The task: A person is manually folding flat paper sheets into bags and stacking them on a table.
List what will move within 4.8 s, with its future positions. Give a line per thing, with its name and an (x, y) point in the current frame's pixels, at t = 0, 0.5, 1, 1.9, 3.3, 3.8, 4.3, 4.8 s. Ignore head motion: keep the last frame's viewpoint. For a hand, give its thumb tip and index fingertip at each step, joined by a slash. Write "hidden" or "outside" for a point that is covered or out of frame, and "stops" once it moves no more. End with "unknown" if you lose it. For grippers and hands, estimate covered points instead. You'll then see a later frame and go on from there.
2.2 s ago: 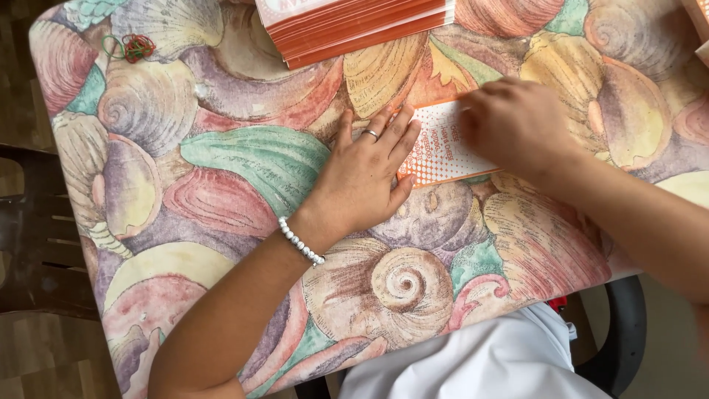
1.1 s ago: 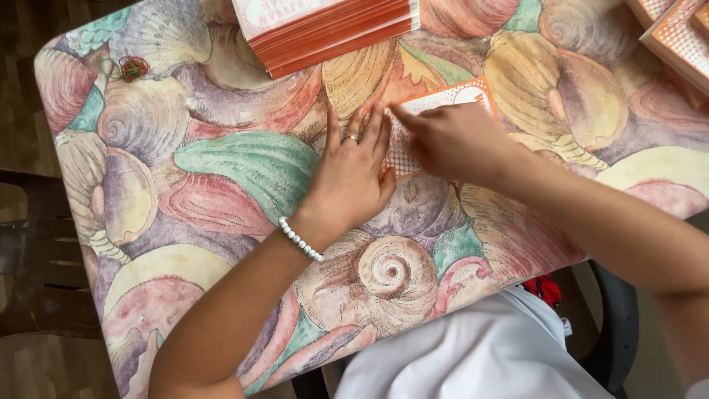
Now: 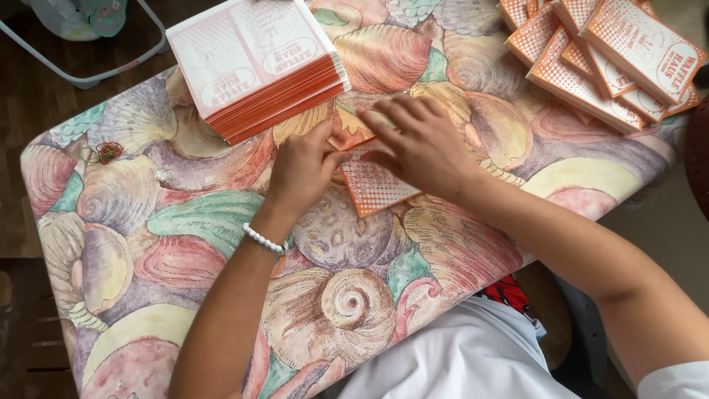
folded orange and white paper bags: (390, 171) (355, 171) (479, 154) hidden hidden hidden hidden hidden
bunch of printed Waffle Haus paper sheets: (251, 49) (251, 49) (251, 49) (251, 49) (248, 48) (249, 54) (256, 71) (260, 65)
left hand: (349, 157)/(344, 141) (303, 169)/(302, 174) (320, 147)/(320, 156) (213, 91)/(205, 79) (218, 95)/(214, 95) (212, 96)/(182, 80) (181, 94)/(146, 61) (198, 102)/(210, 101)
right hand: (364, 155)/(359, 120) (469, 101)/(471, 105) (457, 127)/(451, 117) (237, 91)/(232, 89) (235, 73)/(237, 77) (238, 84)/(220, 62) (238, 127)/(210, 77) (270, 4)/outside

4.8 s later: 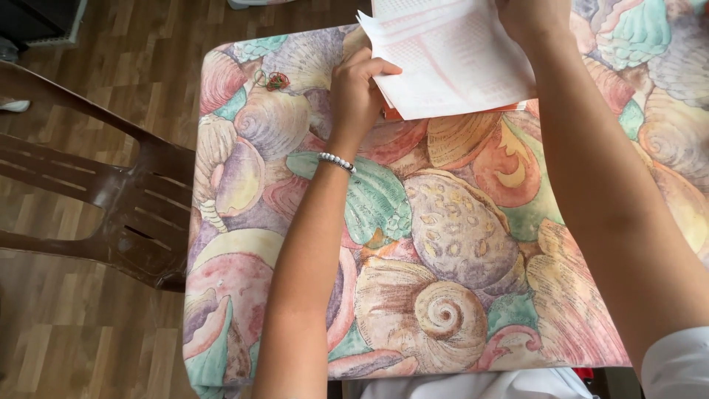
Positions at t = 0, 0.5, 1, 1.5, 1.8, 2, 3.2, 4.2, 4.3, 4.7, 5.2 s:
bunch of printed Waffle Haus paper sheets: (449, 53) (462, 102) (485, 111) (502, 130) (501, 135) (496, 130) (496, 131) (502, 158) (529, 201) (512, 245) (504, 243)
left hand: (385, 69)/(398, 72) (410, 122)/(419, 114) (390, 140)/(370, 80) (428, 141)/(430, 113) (430, 145)/(431, 113) (415, 140)/(424, 131) (422, 144)/(425, 123) (430, 161)/(438, 166) (450, 198)/(455, 210) (437, 183)/(440, 163) (436, 192)/(440, 190)
right hand: outside (539, 120)/(570, 54) (569, 105)/(570, 117) (562, 135)/(571, 119) (555, 137)/(574, 119) (548, 142)/(577, 113) (551, 142)/(566, 124) (487, 104)/(511, 118) (516, 144)/(525, 149) (482, 190)/(481, 183) (475, 189)/(470, 179)

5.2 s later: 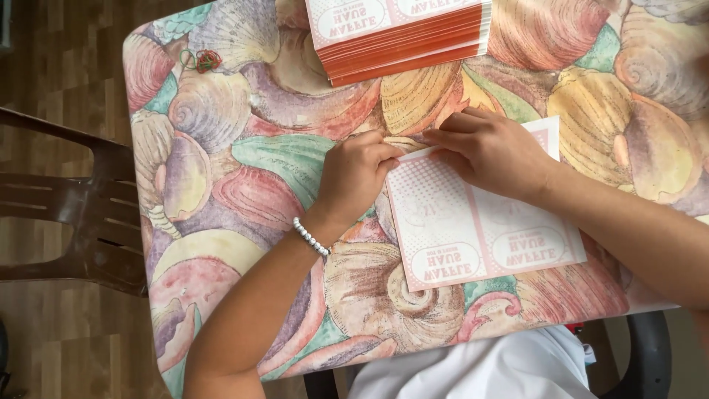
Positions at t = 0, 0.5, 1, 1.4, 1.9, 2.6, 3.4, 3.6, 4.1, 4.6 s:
left hand: (396, 161)/(400, 158) (390, 162)/(395, 164) (403, 166)/(400, 170) (403, 169)/(402, 170) (404, 171)/(397, 179) (414, 197)/(421, 159) (408, 189)/(427, 160) (412, 184)/(442, 154) (424, 182)/(440, 154) (421, 187)/(457, 153)
right hand: (436, 152)/(429, 141) (451, 151)/(449, 156) (448, 164)/(453, 164) (449, 164)/(442, 160) (451, 165)/(437, 164) (453, 163)/(461, 167) (462, 160)/(473, 166) (486, 157)/(474, 154) (497, 155)/(471, 147) (547, 141)/(532, 148)

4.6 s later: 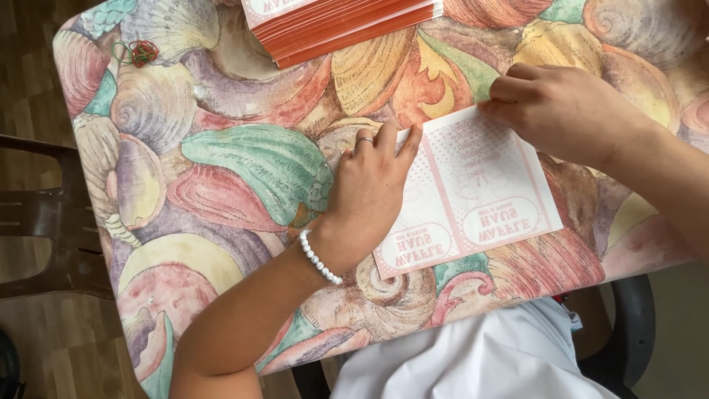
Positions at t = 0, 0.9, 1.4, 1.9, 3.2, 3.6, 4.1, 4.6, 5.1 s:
bunch of printed Waffle Haus paper sheets: (445, 188) (445, 189) (449, 189) (450, 191) (482, 96) (472, 154) (417, 199) stops
left hand: (382, 168)/(416, 127) (385, 165)/(413, 127) (400, 153)/(389, 133) (457, 146)/(447, 127) (401, 131)/(400, 131) (412, 169)/(413, 173) (345, 176)/(341, 143) (348, 177)/(339, 128) (347, 180)/(342, 132)
right hand: (513, 105)/(498, 114) (487, 116)/(458, 117) (512, 118)/(509, 119) (525, 87)/(509, 64) (353, 108)/outside (355, 56)/(368, 65) (349, 120)/(346, 110) (351, 124)/(348, 117) (354, 127)/(351, 126)

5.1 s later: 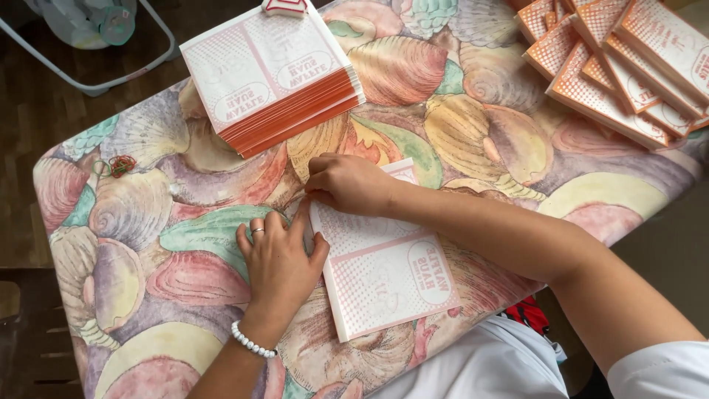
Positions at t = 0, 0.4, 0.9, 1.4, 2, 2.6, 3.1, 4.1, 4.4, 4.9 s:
left hand: (316, 241)/(304, 202) (314, 240)/(303, 204) (316, 235)/(304, 203) (316, 238)/(303, 199) (317, 237)/(306, 204) (317, 236)/(305, 200) (318, 237)/(307, 200) (318, 232)/(325, 192) (320, 230)/(329, 186) (322, 225)/(331, 190)
right hand: (314, 196)/(312, 195) (312, 195)/(314, 193) (315, 196)/(311, 192) (323, 204)/(322, 206) (334, 199)/(343, 206) (335, 200)/(342, 208) (333, 201)/(342, 208) (413, 169)/(384, 181) (415, 182)/(395, 183) (412, 189)/(381, 181)

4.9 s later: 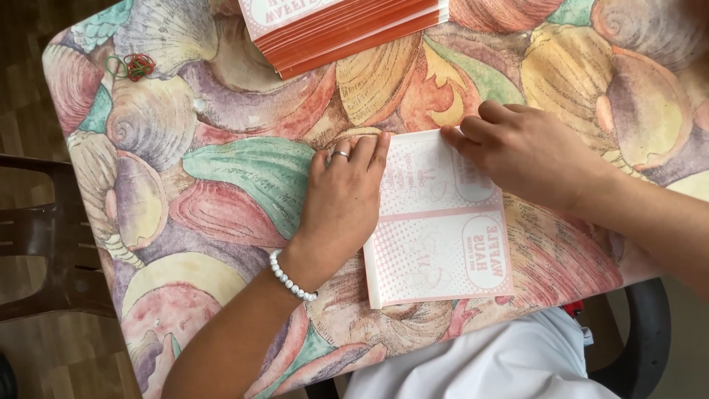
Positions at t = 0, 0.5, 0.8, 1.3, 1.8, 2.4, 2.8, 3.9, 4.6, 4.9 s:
bunch of printed Waffle Haus paper sheets: (436, 214) (438, 215) (437, 214) (431, 215) (434, 214) (428, 214) (430, 218) (452, 162) (467, 159) (466, 150)
left hand: (368, 175)/(385, 134) (365, 170)/(397, 134) (375, 173)/(407, 133) (373, 172)/(405, 138) (356, 176)/(374, 144) (348, 173)/(359, 148) (363, 181)/(361, 148) (371, 122)/(348, 85) (379, 139)/(386, 126) (373, 128)/(370, 114)
right hand: (485, 147)/(448, 130) (483, 148)/(437, 130) (482, 145)/(445, 128) (523, 137)/(517, 145) (497, 152)/(497, 148) (476, 147)/(472, 145) (394, 164)/(389, 161) (479, 146)/(482, 122) (517, 147)/(512, 97) (534, 113)/(522, 114)

